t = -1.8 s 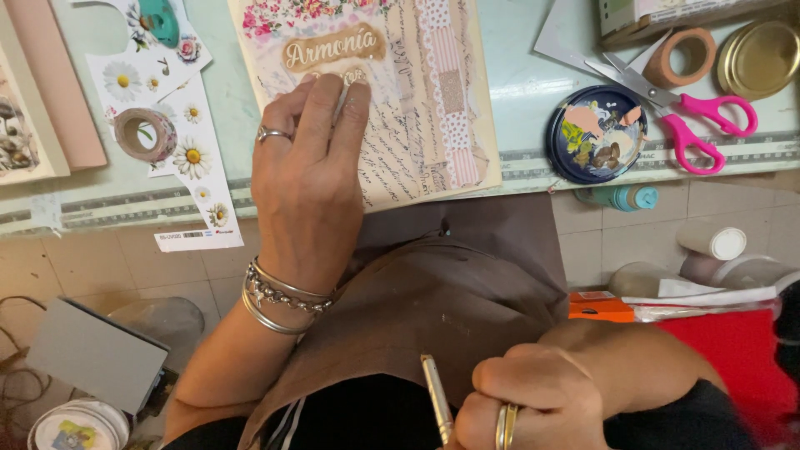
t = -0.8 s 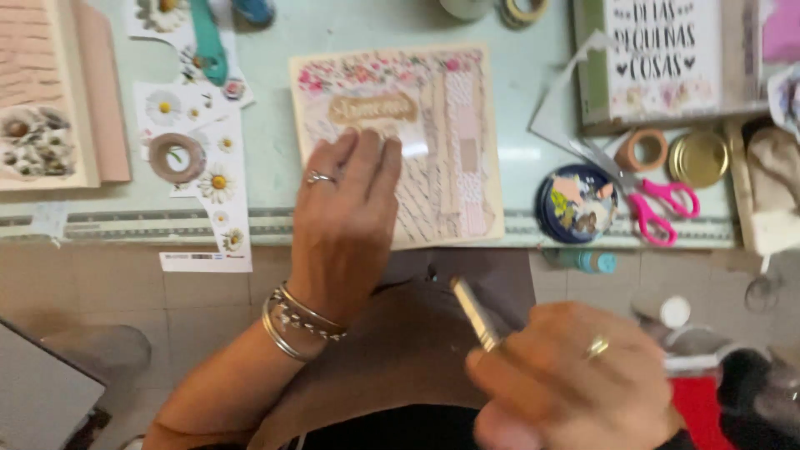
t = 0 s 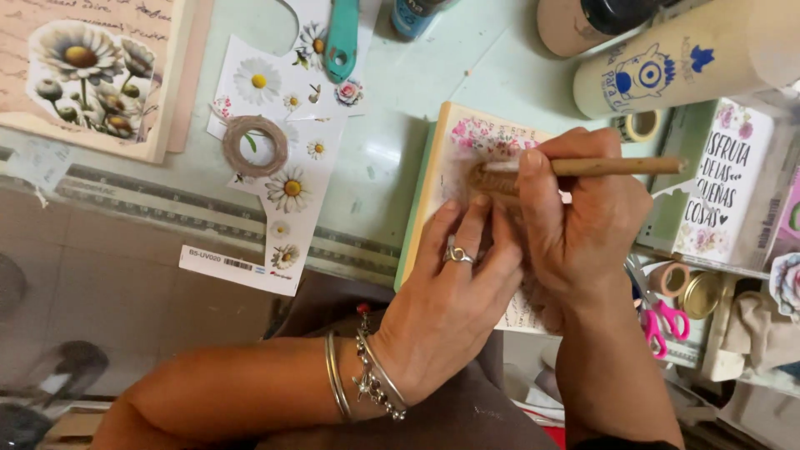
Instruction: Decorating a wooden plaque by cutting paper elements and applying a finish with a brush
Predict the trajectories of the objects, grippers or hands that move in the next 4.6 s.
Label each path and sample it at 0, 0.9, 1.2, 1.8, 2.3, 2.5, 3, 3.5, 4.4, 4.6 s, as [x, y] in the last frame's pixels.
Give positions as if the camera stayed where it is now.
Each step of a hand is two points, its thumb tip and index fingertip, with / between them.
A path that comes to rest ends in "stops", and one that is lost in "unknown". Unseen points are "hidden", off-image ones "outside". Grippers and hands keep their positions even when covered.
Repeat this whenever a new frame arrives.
wooden-handled paintbrush: [585, 166] [582, 176] [577, 178] [581, 201] [567, 191] [565, 191] [582, 188] [583, 176] [584, 193] [586, 181]
left hand: [510, 266]/[513, 230] [503, 255]/[508, 217] [502, 256]/[510, 215] [497, 258]/[507, 216] [499, 261]/[508, 214] [499, 263]/[509, 218] [497, 261]/[507, 219] stops
right hand: [536, 154]/[540, 156] [535, 152]/[541, 153] [529, 160]/[536, 162] [531, 173]/[540, 176] [516, 175]/[521, 179] [515, 179]/[520, 176] [537, 167]/[540, 171] [539, 161]/[542, 161] [539, 168]/[541, 171] [543, 163]/[545, 164]

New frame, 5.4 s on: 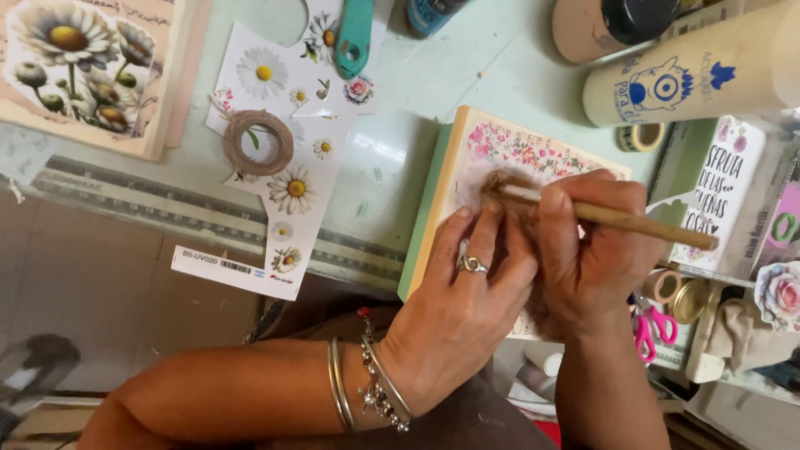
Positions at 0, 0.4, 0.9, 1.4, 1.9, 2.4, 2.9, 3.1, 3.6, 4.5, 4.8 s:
wooden-handled paintbrush: [604, 216] [727, 344] [725, 405] [682, 391] [668, 360] [716, 253] [630, 197] [647, 211] [619, 208] [610, 215] [612, 214]
left hand: [515, 272]/[526, 228] [519, 270]/[532, 227] [570, 288]/[566, 248] [564, 289]/[554, 240] [544, 277]/[561, 245] [526, 270]/[533, 235] [524, 269]/[527, 229] [522, 269]/[524, 227] [522, 267]/[525, 224] stops
right hand: [570, 187]/[572, 188] [713, 326]/[732, 306] [708, 379]/[698, 381] [669, 365]/[657, 365] [654, 348]/[649, 350] [674, 232]/[667, 222] [577, 176]/[579, 176] [591, 186]/[598, 184] [564, 186]/[568, 180] [556, 195]/[562, 190] [557, 196]/[566, 191]

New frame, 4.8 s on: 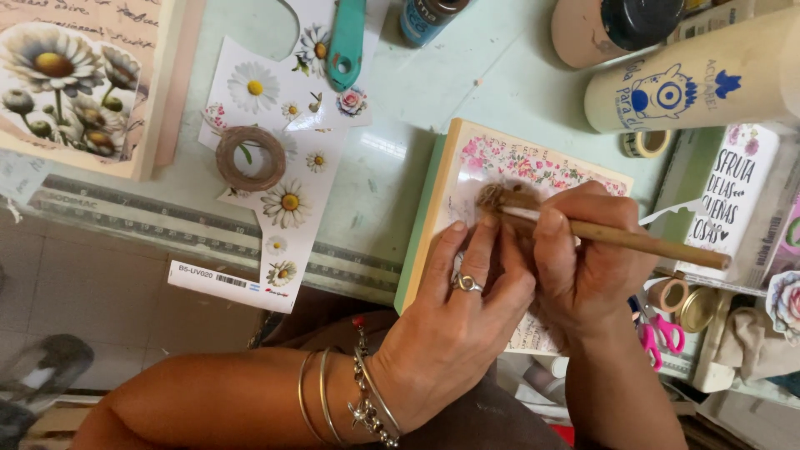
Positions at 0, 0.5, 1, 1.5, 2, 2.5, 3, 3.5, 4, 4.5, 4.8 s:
wooden-handled paintbrush: [610, 235] [598, 243] [605, 226] [607, 233] [610, 233] [611, 234] [606, 240] [610, 236] [631, 218] [610, 236] [605, 239]
right hand: [553, 215]/[563, 210] [547, 216]/[553, 211] [552, 204]/[555, 199] [551, 210]/[556, 206] [552, 208]/[561, 203] [556, 208]/[564, 205] [552, 214]/[559, 212] [557, 214]/[562, 214] [575, 195]/[578, 198] [559, 213]/[567, 213] [557, 213]/[563, 213]

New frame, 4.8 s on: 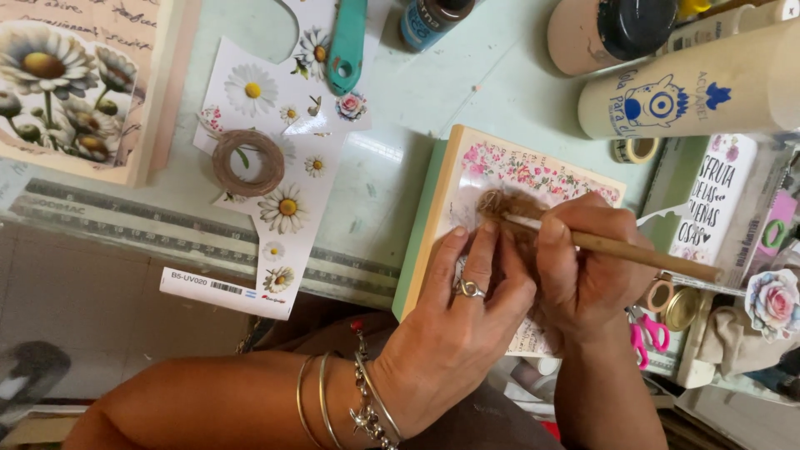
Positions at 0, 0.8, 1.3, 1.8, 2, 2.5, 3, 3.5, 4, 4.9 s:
wooden-handled paintbrush: [606, 246] [601, 245] [620, 232] [606, 235] [595, 239] [598, 245] [587, 247] [592, 237] [597, 234] [713, 391]
right hand: [560, 220]/[564, 220] [559, 220]/[563, 218] [568, 213]/[572, 212] [552, 214]/[558, 212] [543, 219]/[548, 213] [547, 222]/[551, 216] [530, 229]/[531, 221] [537, 220]/[537, 213] [543, 210]/[546, 204] [712, 367]/[695, 339]

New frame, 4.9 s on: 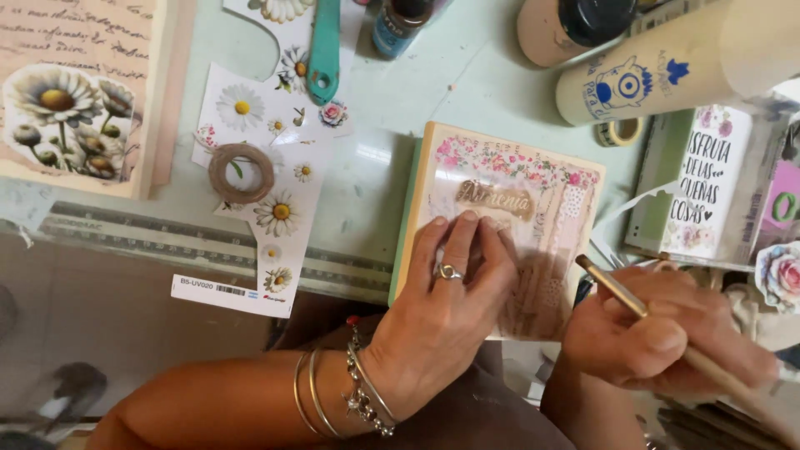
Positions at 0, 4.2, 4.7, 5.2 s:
wooden-handled paintbrush: [681, 347] hidden outside outside
left hand: [485, 270]/[497, 230] [486, 246]/[475, 237] [527, 275]/[518, 295] [516, 272]/[529, 271]

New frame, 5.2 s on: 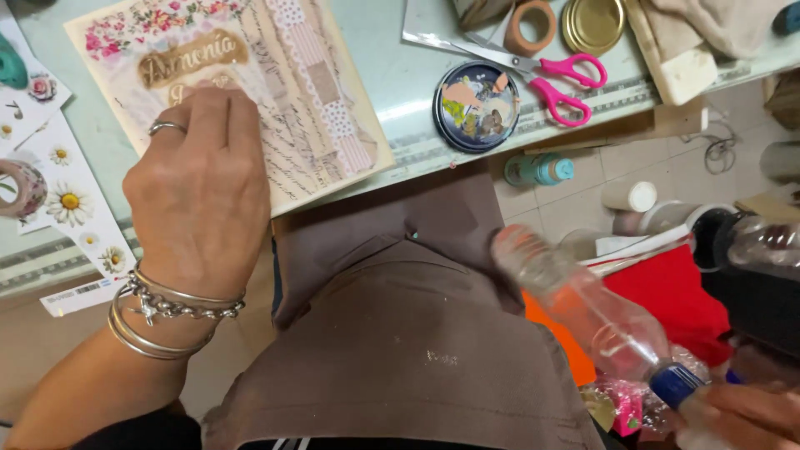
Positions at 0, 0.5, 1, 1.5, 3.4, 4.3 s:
wooden-handled paintbrush: [644, 347] [635, 202] [718, 147] [628, 126] hidden hidden
clear plastic spray bottle with blue top: [600, 319] [464, 216] [556, 208] [593, 231] hidden [782, 12]
small glue bottle with blue cap: [603, 335] [562, 217] [690, 189] [603, 166] hidden hidden
left hand: [183, 121]/[212, 113] [192, 78]/[201, 85] [236, 86]/[235, 79] [250, 89]/[245, 75] unknown
right hand: [707, 440]/[680, 400] [541, 202]/[582, 195] [654, 194]/[716, 154] [584, 179]/[576, 156] unknown

